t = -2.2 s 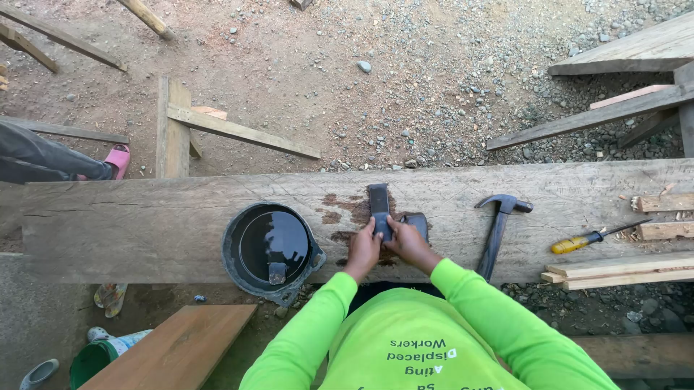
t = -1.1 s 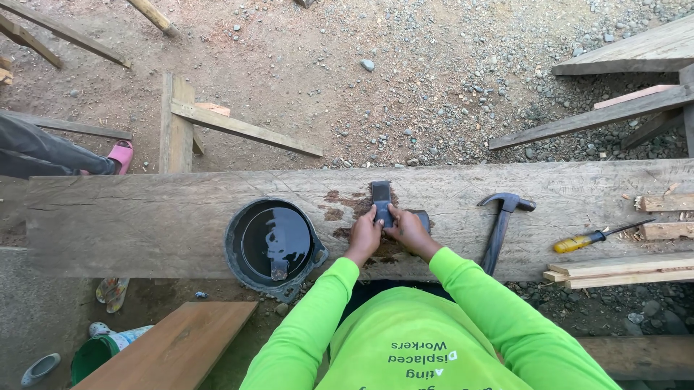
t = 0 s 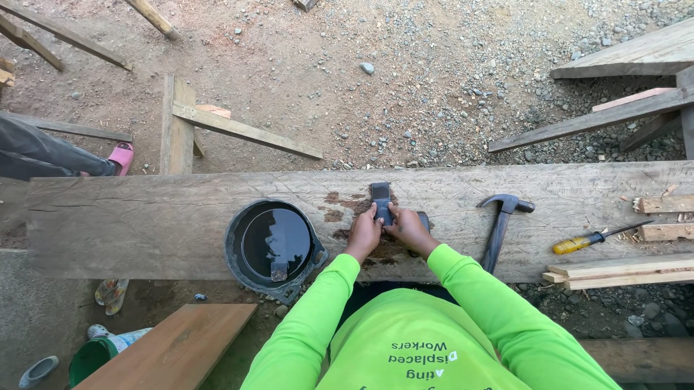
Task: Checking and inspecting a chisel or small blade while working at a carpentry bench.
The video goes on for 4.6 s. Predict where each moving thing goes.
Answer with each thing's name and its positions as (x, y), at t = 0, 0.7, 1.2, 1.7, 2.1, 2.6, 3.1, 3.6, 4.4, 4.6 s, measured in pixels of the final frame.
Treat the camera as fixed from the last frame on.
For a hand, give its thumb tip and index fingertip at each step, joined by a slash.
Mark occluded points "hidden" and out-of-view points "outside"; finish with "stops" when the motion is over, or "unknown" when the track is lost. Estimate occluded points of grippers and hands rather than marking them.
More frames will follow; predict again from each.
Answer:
flat dark steel blade: (383, 211) (382, 215) (383, 208) (383, 215) (384, 230) (384, 229) (383, 221) (384, 211) (385, 231) (384, 217)
left hand: (381, 218)/(375, 203) (380, 223)/(374, 208) (381, 215)/(374, 200) (382, 222)/(375, 206) (382, 237)/(375, 221) (383, 236)/(375, 218) (382, 229)/(375, 213) (382, 219)/(375, 203) (382, 238)/(376, 221) (381, 223)/(374, 207)
right hand: (386, 229)/(389, 201) (386, 231)/(390, 203) (385, 226)/(389, 198) (386, 232)/(389, 203) (387, 246)/(389, 218) (387, 245)/(390, 215) (386, 238)/(389, 211) (386, 226)/(389, 201) (387, 247)/(391, 219) (387, 232)/(391, 205)

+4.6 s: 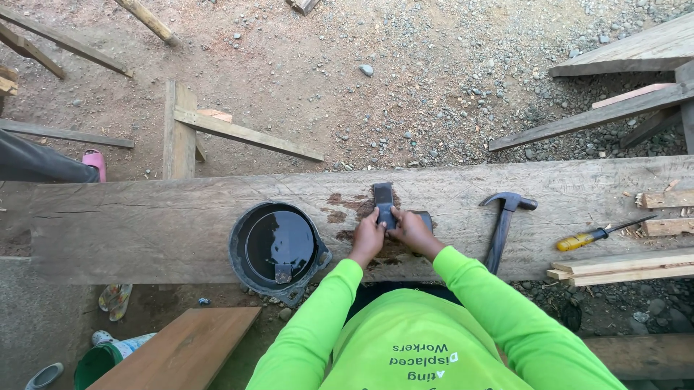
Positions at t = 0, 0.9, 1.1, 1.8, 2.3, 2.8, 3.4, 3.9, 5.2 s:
flat dark steel blade: (386, 217) (384, 218) (384, 219) (386, 232) (385, 217) stops
left hand: (384, 223)/(376, 208) (381, 224)/(375, 209) (381, 226)/(375, 210) (384, 239)/(377, 223) (381, 224)/(377, 209) (383, 217)/(376, 202) (382, 219)/(376, 204) (383, 220)/(377, 205) (384, 224)/(379, 210)
right hand: (390, 232)/(393, 205) (388, 234)/(390, 206) (387, 234)/(390, 207) (389, 248)/(394, 220) (387, 232)/(392, 205) (386, 226)/(391, 201) (387, 227)/(393, 201) stops

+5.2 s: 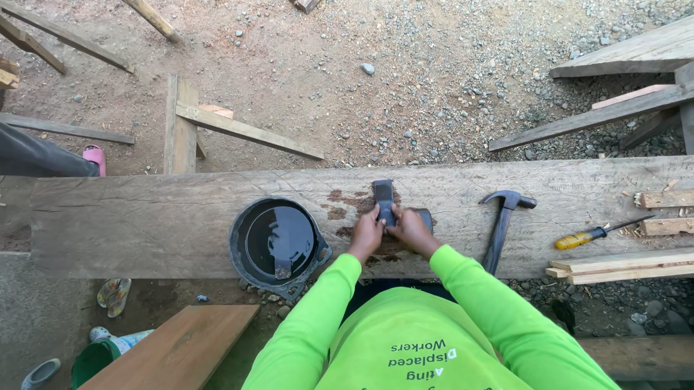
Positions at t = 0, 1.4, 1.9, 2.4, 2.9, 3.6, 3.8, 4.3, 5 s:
flat dark steel blade: (386, 213) (387, 231) (385, 229) (386, 224) (386, 214) (387, 232) (386, 217) (385, 224) (388, 218)
left hand: (384, 222)/(378, 208) (385, 238)/(379, 222) (384, 236)/(378, 221) (384, 230)/(378, 213) (384, 220)/(380, 208) (386, 239)/(378, 223) (384, 224)/(378, 210) (383, 232)/(377, 217) (384, 225)/(380, 209)
right hand: (387, 230)/(393, 203) (389, 247)/(395, 220) (387, 245)/(393, 219) (388, 240)/(393, 212) (388, 230)/(392, 202) (389, 248)/(393, 221) (388, 234)/(392, 206) (386, 240)/(389, 214) (387, 233)/(391, 210)

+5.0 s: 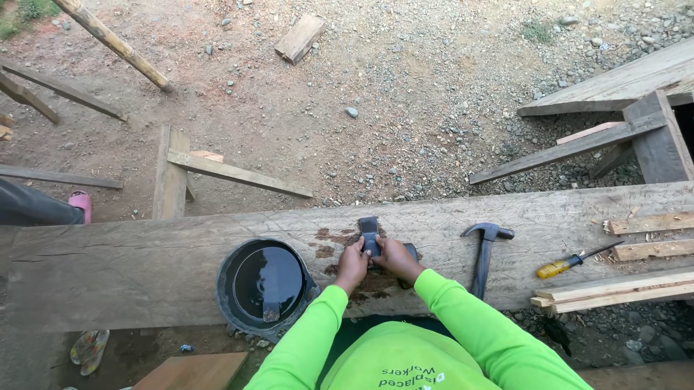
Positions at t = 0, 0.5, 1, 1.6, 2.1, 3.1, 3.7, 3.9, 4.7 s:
flat dark steel blade: (371, 245) (369, 247) (369, 255) (366, 248) (368, 255) (367, 262) (364, 255) (362, 239) (372, 243)
left hand: (368, 251)/(363, 236) (366, 253)/(359, 237) (367, 262)/(361, 247) (364, 255)/(357, 238) (366, 260)/(358, 243) (365, 269)/(358, 253) (362, 261)/(354, 245) (359, 245)/(352, 229) (377, 252)/(368, 229)
right hand: (371, 259)/(374, 236) (370, 261)/(373, 236) (372, 271)/(375, 245) (369, 264)/(372, 237) (371, 271)/(374, 244) (370, 277)/(372, 250) (368, 271)/(370, 244) (364, 254)/(368, 228) (379, 251)/(371, 235)

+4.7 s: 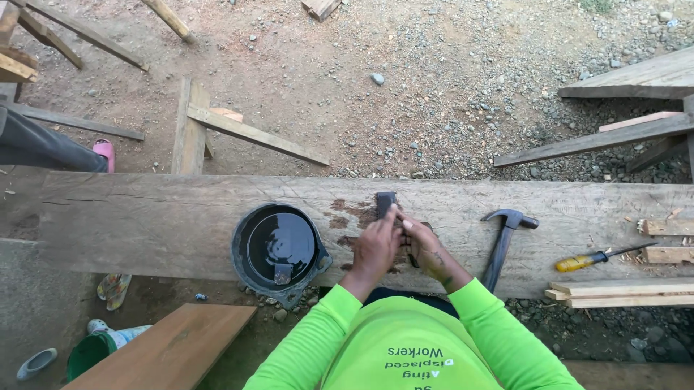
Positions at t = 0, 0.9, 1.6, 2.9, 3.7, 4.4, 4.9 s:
flat dark steel blade: (395, 221) (385, 250) (413, 260) (413, 272) (411, 257) (406, 254) (396, 252)
left hand: (399, 230)/(393, 206) (379, 263)/(382, 252) (395, 241)/(401, 255) (409, 244)/(405, 263) (408, 235)/(400, 248) (396, 219)/(397, 240) (360, 221)/(377, 225)
right hand: (401, 229)/(394, 213) (394, 260)/(374, 247) (425, 268)/(402, 261) (425, 280)/(407, 280) (425, 266)/(408, 266) (419, 261)/(399, 259) (406, 263)/(384, 255)

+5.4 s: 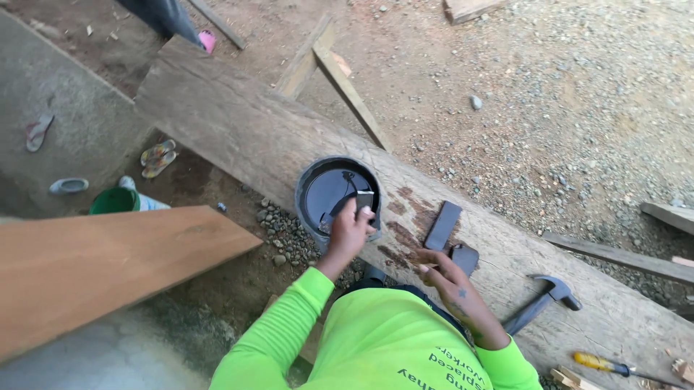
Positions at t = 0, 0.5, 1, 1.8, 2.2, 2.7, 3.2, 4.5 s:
flat dark steel blade: (364, 206) (354, 191) (354, 191) (351, 190) (371, 187) (436, 227) (455, 242) (452, 248)
left hand: (367, 207)/(369, 201) (358, 202)/(348, 179) (359, 199)/(347, 179) (357, 199)/(344, 180) (374, 198)/(364, 175) (440, 239)/(434, 214) (456, 251)/(450, 227) (445, 263)/(449, 233)
right hand: (422, 269)/(414, 255) (454, 278)/(446, 270) (462, 282)/(456, 276) (459, 278)/(453, 272) (459, 279)/(455, 273) (456, 276)/(456, 273) (456, 269)/(470, 247) (449, 266)/(458, 244)

